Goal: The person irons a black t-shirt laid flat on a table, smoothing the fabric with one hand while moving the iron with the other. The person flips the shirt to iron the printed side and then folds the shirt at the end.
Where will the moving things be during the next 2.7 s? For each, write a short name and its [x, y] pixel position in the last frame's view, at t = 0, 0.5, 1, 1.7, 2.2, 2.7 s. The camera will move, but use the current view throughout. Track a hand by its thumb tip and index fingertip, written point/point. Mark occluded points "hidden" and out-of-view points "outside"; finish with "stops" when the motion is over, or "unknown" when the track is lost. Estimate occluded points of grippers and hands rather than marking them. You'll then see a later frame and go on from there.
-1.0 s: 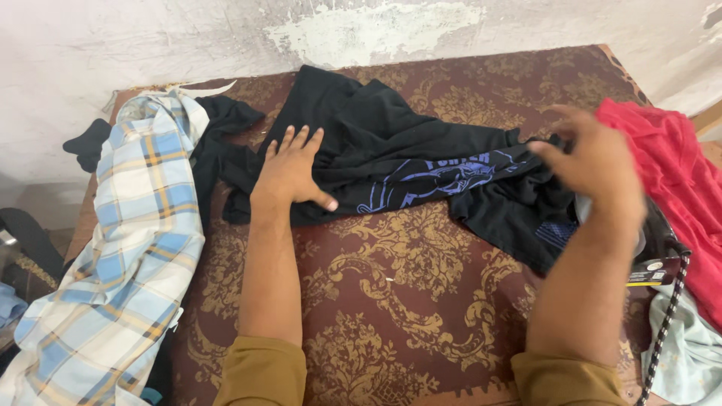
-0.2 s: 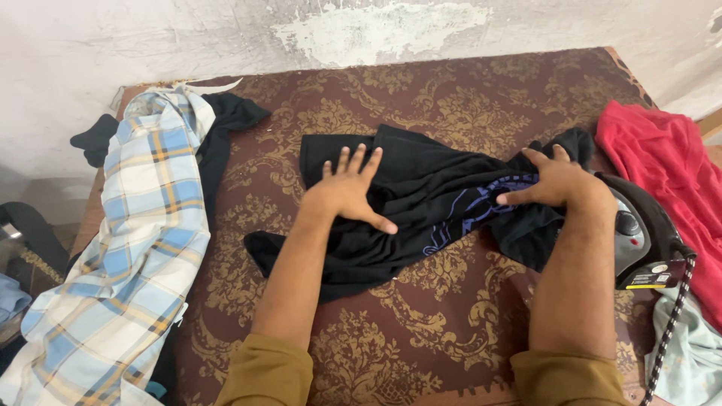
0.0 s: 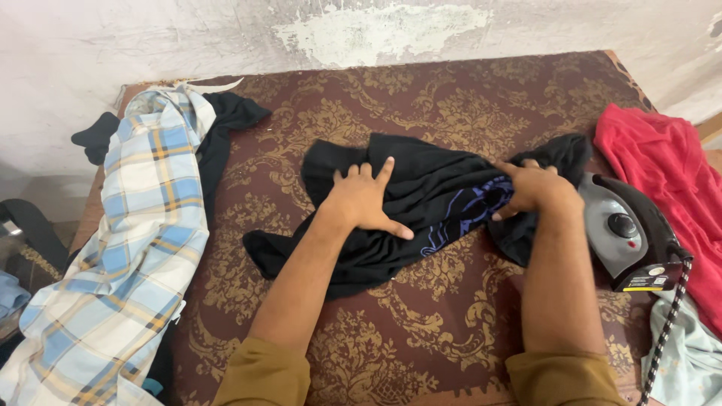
black t-shirt with blue print: [426, 209] [395, 220] [233, 206] [163, 202] stops
left hand: [405, 242]/[385, 158] [348, 295]/[338, 232] [137, 380]/[106, 312] [372, 255]/[372, 237] [461, 203]/[458, 200] [464, 205]/[462, 201]
right hand: [500, 220]/[496, 160] [455, 172]/[484, 144] [292, 130]/[305, 70] [511, 139]/[533, 128] [667, 194]/[671, 214] [658, 194]/[659, 229]

